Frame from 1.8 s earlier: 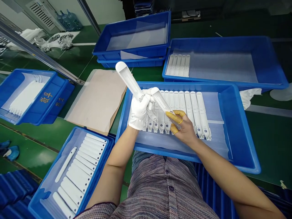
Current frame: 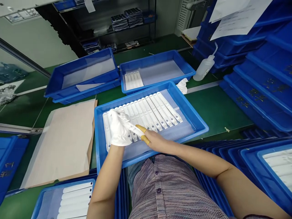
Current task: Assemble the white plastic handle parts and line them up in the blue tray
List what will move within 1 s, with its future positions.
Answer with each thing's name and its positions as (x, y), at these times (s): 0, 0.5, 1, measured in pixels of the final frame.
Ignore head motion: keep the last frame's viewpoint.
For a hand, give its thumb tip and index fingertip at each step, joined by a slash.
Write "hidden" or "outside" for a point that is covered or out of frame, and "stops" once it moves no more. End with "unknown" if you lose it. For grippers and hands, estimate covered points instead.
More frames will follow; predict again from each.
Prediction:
white plastic handle: (128, 125) (159, 103) (170, 106)
white plastic handle: (131, 126) (162, 101) (174, 105)
left hand: (111, 109)/(120, 114) (112, 114)/(113, 111) (109, 129)/(110, 122)
right hand: (141, 138)/(135, 126) (170, 113)/(167, 107) (176, 106)/(173, 100)

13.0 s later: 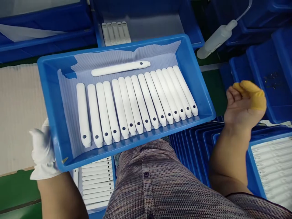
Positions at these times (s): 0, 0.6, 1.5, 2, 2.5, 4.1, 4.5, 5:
blue tray of white handles: (128, 99) (151, 93) stops
white plastic handle: (83, 114) (83, 114) (83, 114) (58, 116) (64, 81) (87, 88) (80, 92) (84, 118)
white plastic handle: (94, 114) (94, 114) (94, 114) (75, 114) (96, 58) (112, 83) (108, 82) (97, 113)
left hand: (54, 121)/(64, 114) (58, 125)/(52, 113) (58, 122)/(51, 111) (66, 121)/(65, 99) (68, 87)/(87, 77) (93, 85)/(103, 76) (82, 84)/(105, 79) (82, 104)/(81, 95)
right hand: (252, 90)/(240, 83) (87, 84)/(81, 84) (77, 81)/(75, 83) (11, 72)/(10, 69) (80, 68)/(78, 62) (112, 97)/(104, 76) (117, 96)/(98, 77) (96, 111)/(91, 95)

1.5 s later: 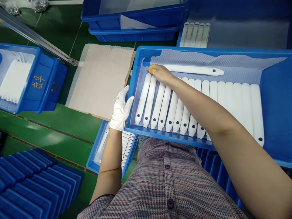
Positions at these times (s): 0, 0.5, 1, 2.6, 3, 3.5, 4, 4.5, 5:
white plastic handle: (143, 99) (141, 94) (166, 72) (178, 83) (177, 85) (142, 101) (140, 101) (142, 97) (142, 97)
white plastic handle: (150, 102) (150, 97) (197, 62) (196, 85) (199, 84) (156, 102) (146, 103) (150, 99) (150, 99)
white plastic handle: (165, 106) (165, 106) (165, 106) (165, 106) (165, 106) (165, 106) (165, 106) (165, 106) (187, 72)
left hand: (133, 97)/(129, 87) (154, 101)/(149, 83) (187, 81)/(186, 75) (188, 83)/(192, 77) (185, 81)/(194, 80) (146, 90)/(146, 82) (147, 98)/(147, 91) (151, 95)/(153, 80) unknown
right hand: (149, 71)/(147, 72) (150, 60)/(144, 56) (191, 68)/(187, 62) (191, 96)/(196, 78) (193, 97)/(200, 79) (157, 100)/(156, 85) (156, 85)/(153, 82) (164, 61)/(162, 68) (189, 87)/(183, 80)

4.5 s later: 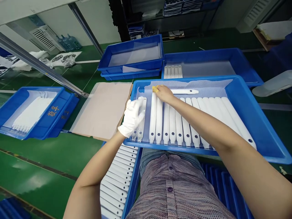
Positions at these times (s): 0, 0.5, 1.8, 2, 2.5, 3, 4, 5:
white plastic handle: (153, 117) hidden (166, 102) (165, 102) (159, 108) (147, 120) (150, 118) (150, 118)
white plastic handle: (159, 118) (170, 93) (176, 101) (179, 98) (171, 109) (153, 120) stops
white plastic handle: (167, 120) (167, 120) (167, 120) (167, 120) (167, 120) (167, 120) hidden (168, 103)
white plastic handle: (172, 121) (172, 121) (172, 121) (172, 121) (172, 121) (172, 121) (173, 101) (182, 100)
right hand: (153, 88)/(153, 93) (170, 101)/(166, 97) (176, 105)/(174, 94) (175, 108)/(175, 96) (171, 112)/(168, 98) (153, 117)/(151, 110) (174, 105)/(171, 97) (181, 100)/(180, 98)

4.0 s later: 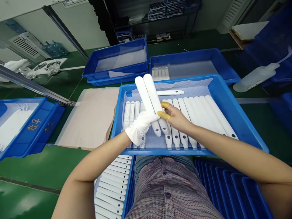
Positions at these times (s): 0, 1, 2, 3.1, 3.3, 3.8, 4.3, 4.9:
white plastic handle: hidden (151, 107) (148, 106) (148, 124) stops
white plastic handle: (156, 104) (164, 103) (160, 102) (157, 125) (154, 124) stops
white plastic handle: (167, 125) (167, 125) (167, 125) (167, 125) (167, 125) (167, 125) (156, 109) (154, 107)
white plastic handle: (174, 125) (174, 125) (174, 125) (174, 125) (174, 125) (174, 125) (165, 108) (165, 107)
right hand: (157, 108)/(155, 101) (164, 103)/(164, 101) (162, 116)/(158, 103) (158, 125)/(155, 113) (154, 121)/(152, 113) (162, 94)/(163, 99) (162, 103)/(159, 96) (165, 103)/(160, 101)

